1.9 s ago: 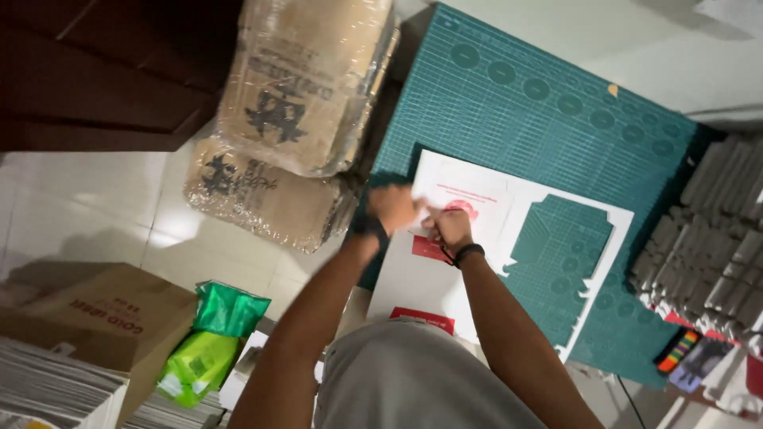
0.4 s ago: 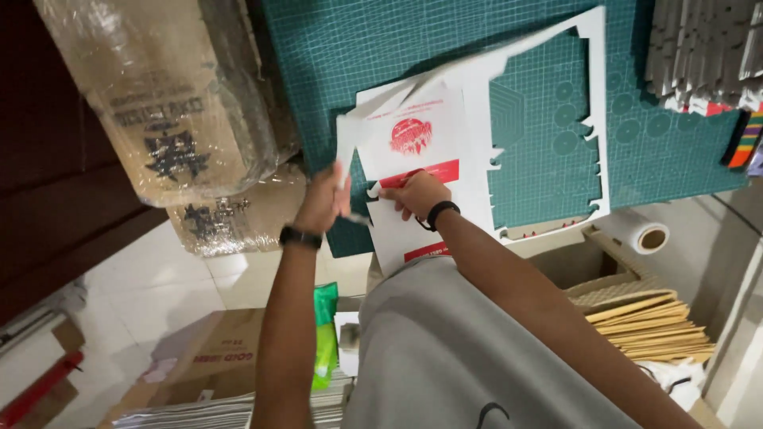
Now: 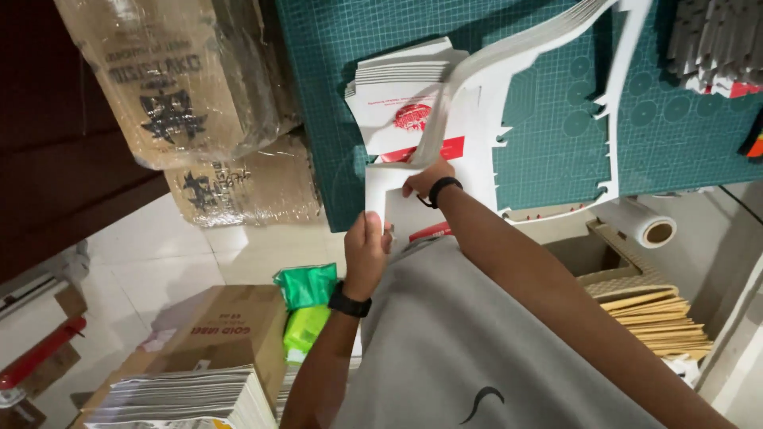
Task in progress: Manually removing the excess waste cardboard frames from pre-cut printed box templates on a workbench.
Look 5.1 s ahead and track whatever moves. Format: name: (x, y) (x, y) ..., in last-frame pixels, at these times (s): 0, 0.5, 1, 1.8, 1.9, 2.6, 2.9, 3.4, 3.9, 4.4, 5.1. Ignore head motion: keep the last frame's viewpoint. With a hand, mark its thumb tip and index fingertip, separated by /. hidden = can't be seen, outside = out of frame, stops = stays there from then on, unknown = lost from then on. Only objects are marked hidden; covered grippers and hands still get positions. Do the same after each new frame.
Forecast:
white cardboard waste frame stack: (483, 113) (483, 132) (463, 126) (492, 124) (493, 129) (493, 133) (498, 132) (496, 126) (482, 131) (486, 129) (505, 129)
left hand: (368, 210)/(387, 228) (391, 223)/(370, 218) (377, 212)/(364, 219) (394, 233)/(378, 240) (410, 232)/(399, 240) (406, 238)/(409, 246) (403, 228)/(411, 246) (397, 241)/(386, 246) (490, 225)/(498, 164) (485, 219)/(494, 158) (486, 218)/(493, 160)
right hand: (397, 174)/(404, 185) (399, 180)/(406, 195) (395, 228)/(410, 216) (400, 230)/(414, 232) (402, 228)/(416, 233) (402, 248)/(423, 234) (408, 244)/(428, 233) (443, 215)/(439, 211) (513, 203)/(489, 230) (513, 204)/(499, 232) (518, 206)/(521, 234)

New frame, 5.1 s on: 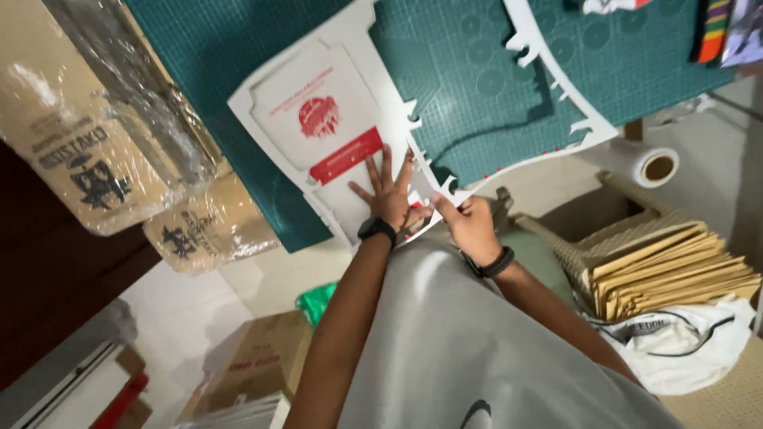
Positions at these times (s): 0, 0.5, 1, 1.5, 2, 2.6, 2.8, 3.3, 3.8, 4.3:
white cardboard waste frame stack: (403, 119) (395, 123) (389, 120) (387, 115) (399, 122) (414, 130) (425, 132) (391, 148) (393, 148) (405, 155)
left hand: (423, 209)/(409, 151) (369, 142)/(342, 118) (360, 106)/(304, 98) (388, 146)/(317, 98) (390, 145)/(330, 113) (342, 208)/(327, 199) (333, 208)/(305, 170) (325, 205)/(293, 195) (317, 270)/(302, 251) (323, 256)/(308, 218)
right hand: (438, 192)/(449, 220) (403, 112)/(411, 100) (366, 88)/(377, 76) (357, 70)/(359, 91) (388, 132)/(397, 171) (420, 137)/(403, 167) (414, 163)/(401, 187) (410, 192)/(407, 219) (465, 174)/(443, 215) (527, 113)/(510, 83)

